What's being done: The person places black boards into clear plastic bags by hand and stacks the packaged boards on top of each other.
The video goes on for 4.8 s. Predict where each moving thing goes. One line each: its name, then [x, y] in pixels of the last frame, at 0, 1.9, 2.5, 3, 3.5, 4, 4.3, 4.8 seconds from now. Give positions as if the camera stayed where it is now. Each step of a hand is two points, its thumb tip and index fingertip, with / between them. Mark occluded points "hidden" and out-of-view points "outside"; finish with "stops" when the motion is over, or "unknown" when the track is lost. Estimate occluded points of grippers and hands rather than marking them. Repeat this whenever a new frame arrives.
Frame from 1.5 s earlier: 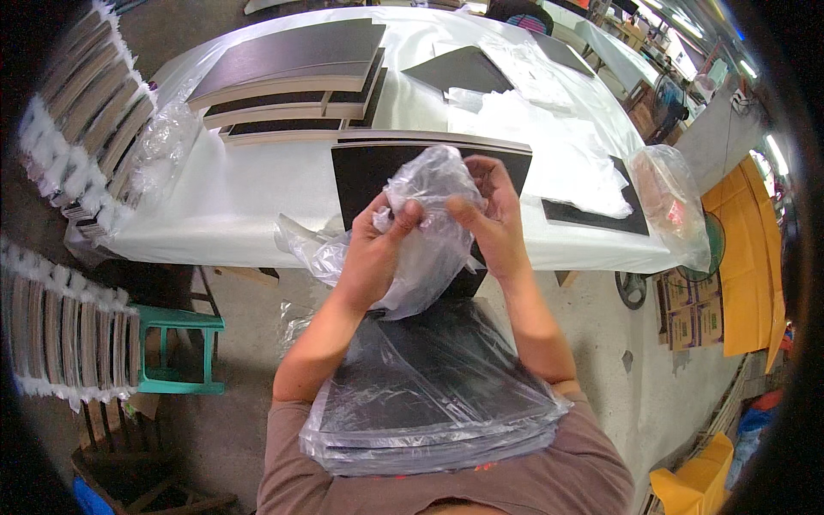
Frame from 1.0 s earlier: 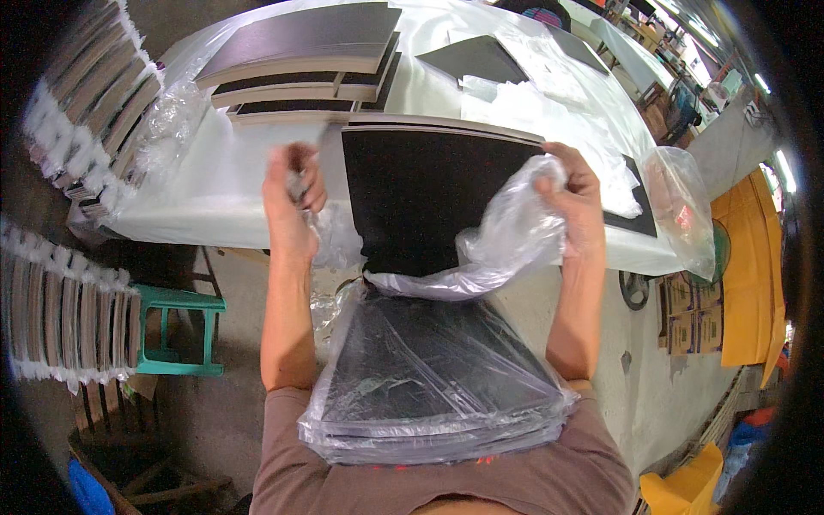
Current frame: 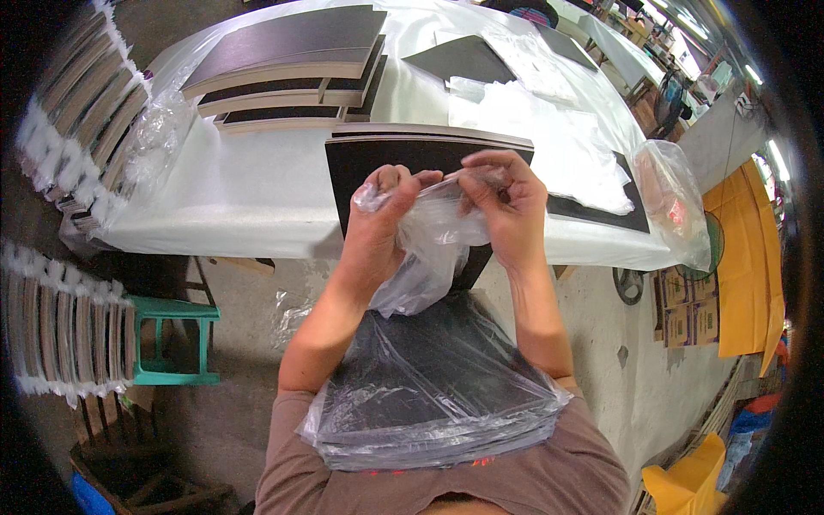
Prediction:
clear plastic bag: [425, 245] [474, 256] [415, 260] [489, 285] [468, 232] [461, 206] [470, 231] [440, 270]
black board with white back: [425, 209] [425, 209] [425, 209] [425, 209] [425, 209] [434, 223] [441, 246] [435, 274]
left hand: [402, 174]/[388, 200] [446, 216]/[452, 216] [232, 211]/[276, 186] [307, 246]/[317, 217] [323, 261]/[333, 212] [329, 213]/[326, 176] [323, 228]/[325, 204] [340, 260]/[347, 244]
right hand: [468, 171]/[472, 157] [507, 191]/[477, 214] [487, 264]/[431, 279] [536, 250]/[494, 245] [516, 250]/[507, 211] [527, 202]/[541, 169] [551, 218]/[553, 203] [517, 289]/[509, 269]

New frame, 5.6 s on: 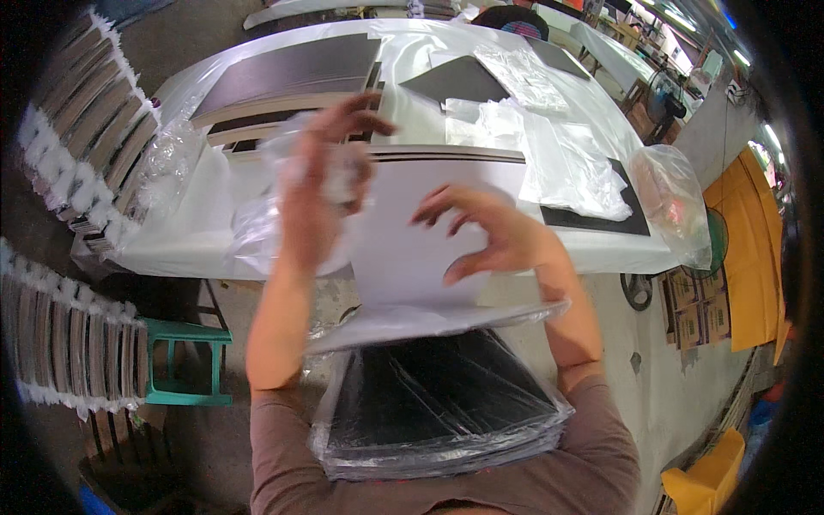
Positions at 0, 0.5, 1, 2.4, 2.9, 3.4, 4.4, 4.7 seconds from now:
clear plastic bag: [296, 206] [411, 255] [455, 256] [467, 250] [419, 265] [377, 312] [446, 189] [441, 224]
black board with white back: [418, 234] [418, 234] [418, 234] [418, 234] [418, 234] [418, 234] [433, 237] [431, 259]
left hand: [288, 130]/[346, 106] [371, 173]/[415, 137] [328, 199]/[348, 214] [443, 210]/[449, 206] [335, 276]/[352, 231] [334, 296]/[358, 259] [322, 196]/[329, 163] [327, 238]/[330, 226]
right hand: [455, 281]/[427, 226] [435, 215]/[458, 185] [534, 178]/[528, 177] [499, 187]/[497, 193] [527, 191]/[493, 199] [514, 252]/[487, 228] [529, 189]/[536, 155] [545, 221]/[545, 199]

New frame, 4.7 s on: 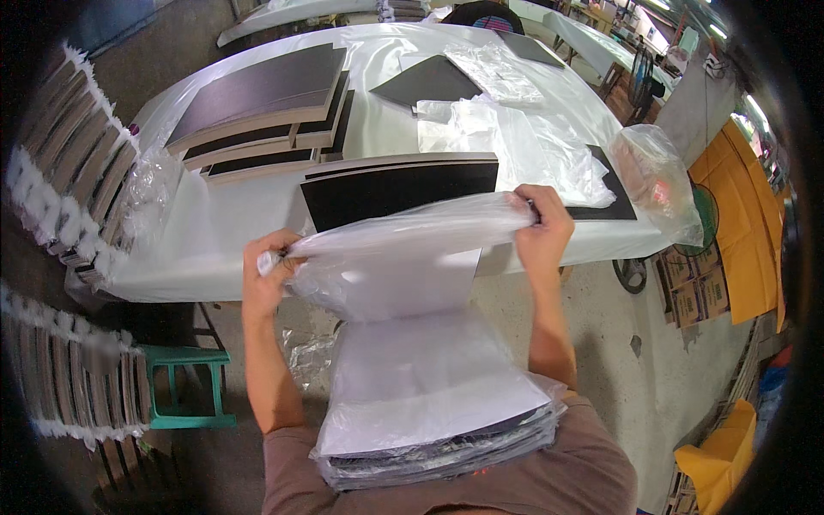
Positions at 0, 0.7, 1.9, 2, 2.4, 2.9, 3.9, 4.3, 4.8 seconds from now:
clear plastic bag: [399, 236] [437, 385] [428, 391] stops
black board with white back: [402, 268] [434, 386] [428, 391] stops
clear plastic bag: hidden hidden [305, 307] [307, 315] [308, 318] [269, 263] [392, 266] [396, 276] [396, 267]
left hand: [302, 254]/[305, 242] [337, 315]/[341, 313] [339, 305]/[325, 295] [345, 313]/[330, 301] [331, 313]/[315, 301] [216, 257]/[259, 205] [371, 230]/[390, 239] [403, 233]/[379, 208] [402, 235]/[391, 207]
right hand: [524, 217]/[521, 195] [484, 300]/[478, 293] [449, 437]/[436, 419] [447, 433]/[433, 413] [420, 427]/[395, 406] [348, 344]/[312, 307] [406, 222]/[415, 212] [402, 217]/[405, 181] [405, 213]/[417, 173]

